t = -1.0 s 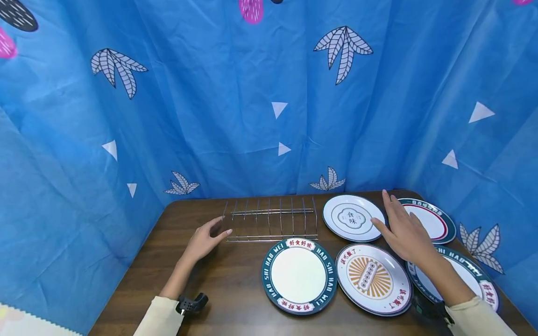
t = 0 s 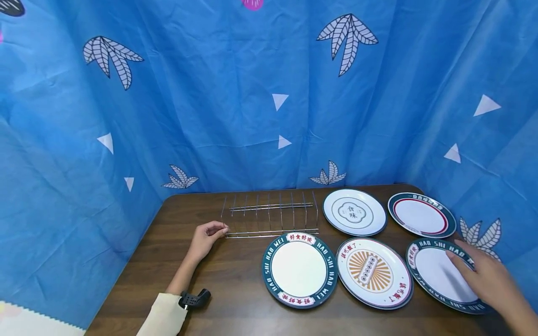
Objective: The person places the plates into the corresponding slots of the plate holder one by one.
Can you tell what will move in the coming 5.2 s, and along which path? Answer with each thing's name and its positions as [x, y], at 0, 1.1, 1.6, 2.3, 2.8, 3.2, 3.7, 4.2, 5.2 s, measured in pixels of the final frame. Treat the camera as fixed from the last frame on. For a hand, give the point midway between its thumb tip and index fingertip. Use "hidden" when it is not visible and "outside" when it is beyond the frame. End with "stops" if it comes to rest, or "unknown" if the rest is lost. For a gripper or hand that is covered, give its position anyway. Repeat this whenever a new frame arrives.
white plate with green lettered rim: [448, 274] hidden hidden [457, 256] [430, 237] [400, 230] [372, 217] [345, 211] [289, 203]

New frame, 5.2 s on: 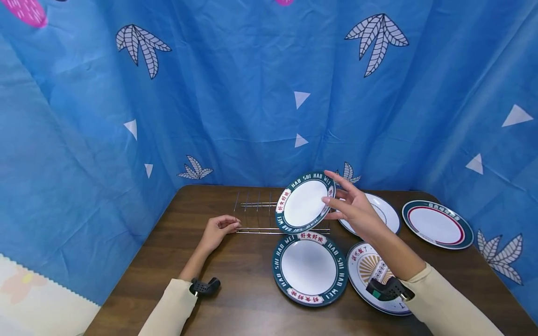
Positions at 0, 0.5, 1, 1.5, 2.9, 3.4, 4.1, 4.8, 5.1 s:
white plate with green lettered rim: [305, 202] [284, 197] [269, 194] [259, 194] [256, 200] stops
right hand: [325, 184] [299, 180] [278, 176] [262, 178] [266, 186] [312, 187] [389, 207] [452, 229] [474, 239]

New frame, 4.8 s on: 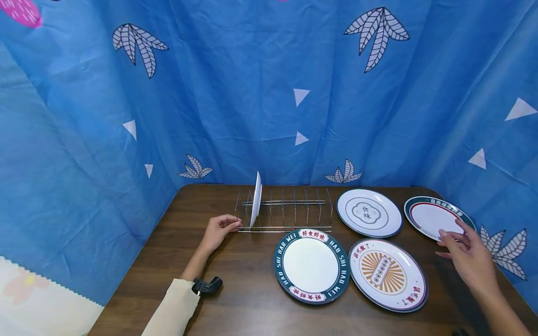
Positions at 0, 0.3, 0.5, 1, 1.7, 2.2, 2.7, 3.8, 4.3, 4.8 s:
green-rimmed plate with red ring: [439, 220] [439, 220] [439, 220] [439, 220] [437, 219] [434, 219] [435, 220] [429, 205] [398, 202] [360, 201]
right hand: [455, 226] [478, 235] [484, 240] [480, 239] [471, 237] [470, 234] [467, 225] [464, 206] [432, 197] [389, 191]

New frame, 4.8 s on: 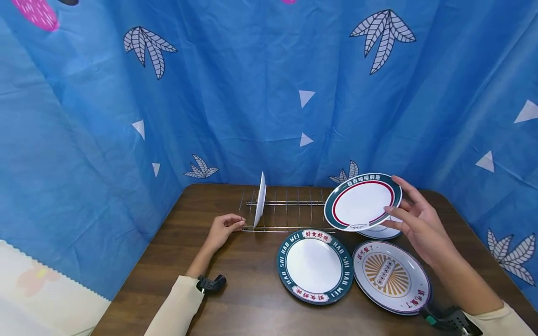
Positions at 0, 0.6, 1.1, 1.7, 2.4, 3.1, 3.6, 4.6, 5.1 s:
green-rimmed plate with red ring: [363, 202] [323, 201] [295, 194] [278, 192] [271, 196] stops
right hand: [393, 193] [343, 187] [308, 180] [282, 175] [269, 183] [271, 187] [293, 192] [353, 217] [387, 229]

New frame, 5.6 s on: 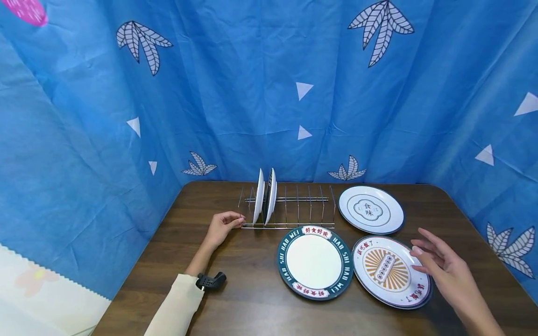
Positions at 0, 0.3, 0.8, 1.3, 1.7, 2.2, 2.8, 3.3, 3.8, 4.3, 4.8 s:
white plate with orange sunburst: [390, 271] [390, 271] [390, 271] [390, 270] [393, 271] [397, 275] [405, 264] [405, 248] [392, 235] [365, 223] [342, 211]
right hand: [419, 241] [431, 252] [435, 264] [423, 283] [426, 281] [427, 275] [437, 256] [436, 236] [423, 223] [392, 207] [365, 194]

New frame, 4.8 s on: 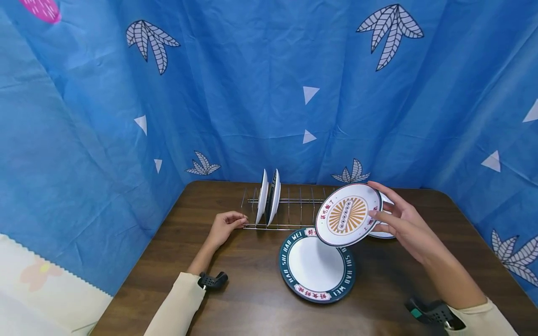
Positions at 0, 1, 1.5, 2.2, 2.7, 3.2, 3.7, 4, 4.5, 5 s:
white plate with orange sunburst: [349, 215] [308, 191] [293, 192] [286, 197] stops
right hand: [370, 197] [321, 171] [301, 171] [285, 181] [286, 182] [304, 185] [337, 180] [351, 177] [380, 174] [400, 181]

